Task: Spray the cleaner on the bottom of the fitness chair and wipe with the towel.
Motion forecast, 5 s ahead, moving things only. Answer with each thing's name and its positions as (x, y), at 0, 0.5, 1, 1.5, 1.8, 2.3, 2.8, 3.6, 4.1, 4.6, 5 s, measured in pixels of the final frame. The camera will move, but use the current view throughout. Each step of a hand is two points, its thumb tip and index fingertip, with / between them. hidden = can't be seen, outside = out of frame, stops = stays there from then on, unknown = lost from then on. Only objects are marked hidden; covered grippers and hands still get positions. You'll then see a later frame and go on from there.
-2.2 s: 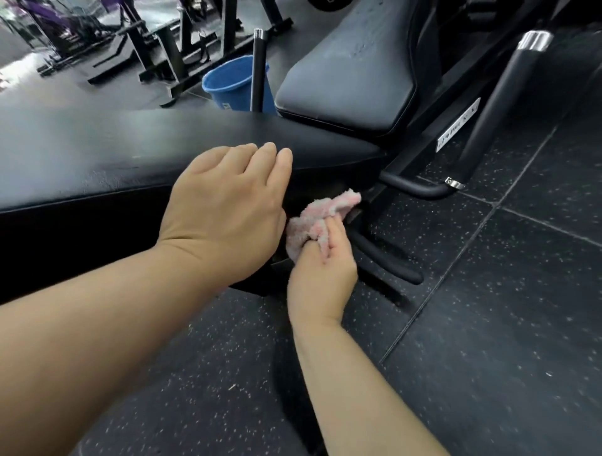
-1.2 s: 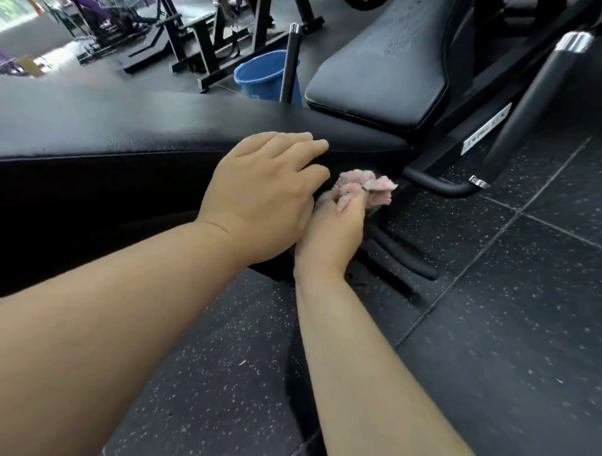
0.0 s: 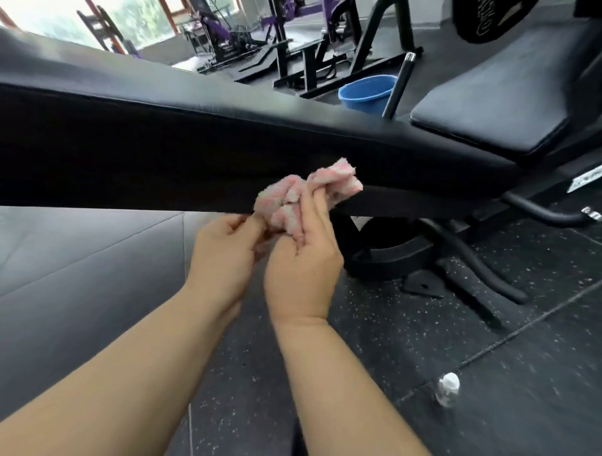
pink and white striped towel: (306, 197) (277, 188) (201, 197) (175, 198) (125, 204) (28, 207) outside outside outside outside outside
left hand: (268, 209)/(274, 226) (190, 213)/(180, 212) (61, 205)/(13, 229) outside outside outside outside outside outside outside outside
right hand: (291, 233)/(302, 178) (257, 189)/(248, 201) (186, 187)/(172, 195) (168, 195)/(140, 220) (137, 207)/(109, 192) (29, 203)/(14, 195) outside outside outside outside outside

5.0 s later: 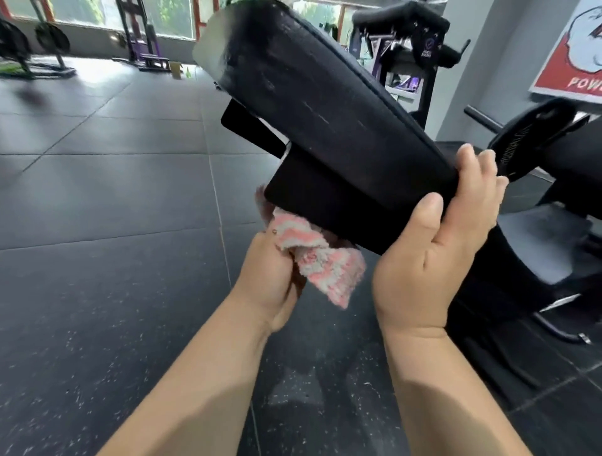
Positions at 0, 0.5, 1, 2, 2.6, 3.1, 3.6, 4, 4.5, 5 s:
pink and white striped towel: (315, 252) (344, 262) (390, 282) (441, 307) (445, 300) (473, 325) (492, 323) (477, 326) (502, 310) (498, 309)
left hand: (329, 222)/(341, 209) (349, 228)/(362, 213) (368, 244)/(394, 237) (431, 290)/(459, 302) (434, 298)/(449, 288) (466, 322)/(467, 318) (488, 333)/(489, 320) (532, 324)/(526, 312) (506, 280)/(515, 256) (509, 281)/(521, 258)
right hand: (439, 204)/(468, 152) (439, 276)/(482, 239) (456, 308)/(453, 296) (468, 307)/(461, 300) (479, 305)/(474, 305) (467, 326)/(482, 332) (507, 322)/(473, 315) (480, 325)/(476, 316) (497, 315)/(518, 317) (489, 306)/(510, 311)

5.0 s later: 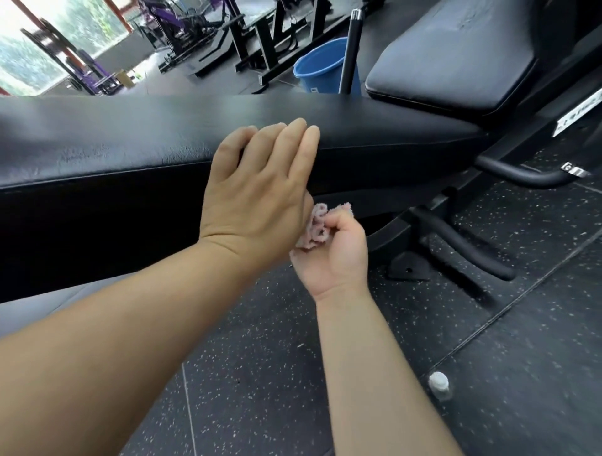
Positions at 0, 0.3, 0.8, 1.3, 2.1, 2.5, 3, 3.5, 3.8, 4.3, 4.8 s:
pink and white striped towel: (318, 226) (388, 210) (420, 201) (416, 200) (450, 194) (401, 212) (337, 213) (323, 276) (371, 350) (360, 379) (325, 372)
small clear spray bottle: (439, 386) (439, 386) (439, 386) (439, 386) (439, 386) (439, 386) (439, 386) (439, 386) (439, 386) (439, 386) (413, 369)
left hand: (290, 179)/(298, 122) (310, 181)/(335, 133) (371, 179)/(376, 132) (401, 172)/(399, 128) (395, 169)/(397, 126) (404, 180)/(399, 139) (291, 226)/(314, 182) (307, 297)/(314, 254) (366, 365)/(372, 337) (340, 346)/(357, 371) (321, 377)/(325, 384)
right hand: (310, 226)/(330, 222) (372, 201)/(399, 198) (405, 181)/(431, 190) (424, 179)/(409, 173) (445, 183)/(450, 170) (392, 198)/(379, 193) (330, 194)/(300, 188) (309, 288)/(300, 285) (354, 330)/(339, 328) (436, 417)/(439, 348) (397, 341)/(418, 346)

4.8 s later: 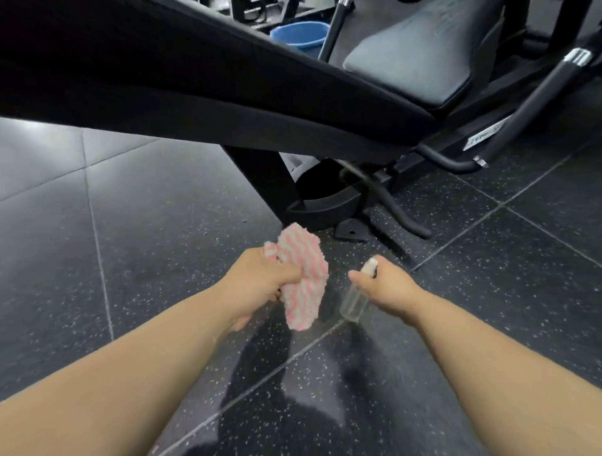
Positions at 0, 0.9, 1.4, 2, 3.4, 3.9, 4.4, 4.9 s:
pink and white striped towel: (301, 275) hidden hidden hidden outside outside outside outside
small clear spray bottle: (358, 292) hidden hidden hidden outside outside outside outside

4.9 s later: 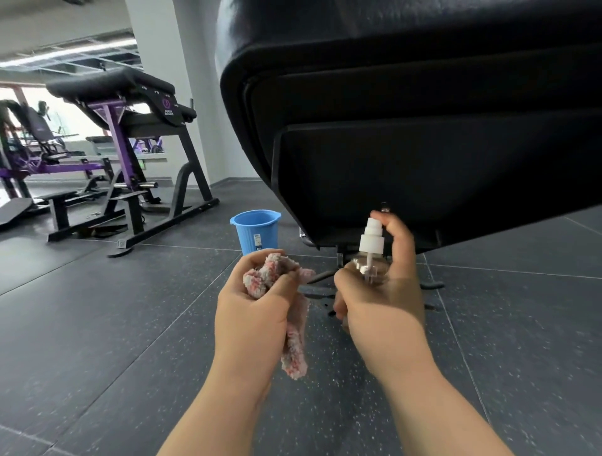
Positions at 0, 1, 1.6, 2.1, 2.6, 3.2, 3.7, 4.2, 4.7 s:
pink and white striped towel: (282, 301) (310, 318) (332, 322) (337, 306) (339, 329) (338, 347) outside outside outside
small clear spray bottle: (369, 265) (399, 256) (413, 273) (443, 276) hidden hidden outside outside outside
left hand: (300, 271)/(296, 259) (334, 295)/(326, 284) (347, 303)/(347, 285) (350, 280)/(353, 267) (365, 302)/(354, 292) (341, 312)/(343, 308) outside/(344, 433) outside outside/(363, 454)
right hand: (337, 273)/(366, 211) (372, 237)/(379, 233) (421, 238)/(392, 282) (449, 248)/(417, 289) (428, 268)/(411, 316) (427, 267)/(416, 314) outside/(393, 449) outside outside

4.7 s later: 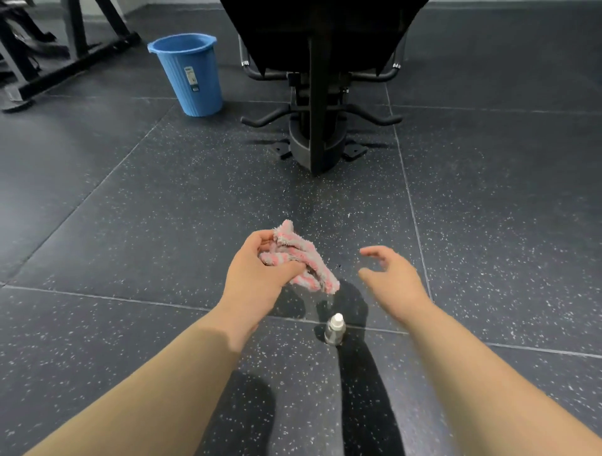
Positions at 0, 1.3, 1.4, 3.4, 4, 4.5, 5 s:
pink and white striped towel: (297, 256) outside outside outside (230, 1) (240, 9) outside
left hand: (306, 265)/(289, 236) outside outside unknown
right hand: (357, 274)/(354, 248) outside outside outside outside outside outside/(205, 5)

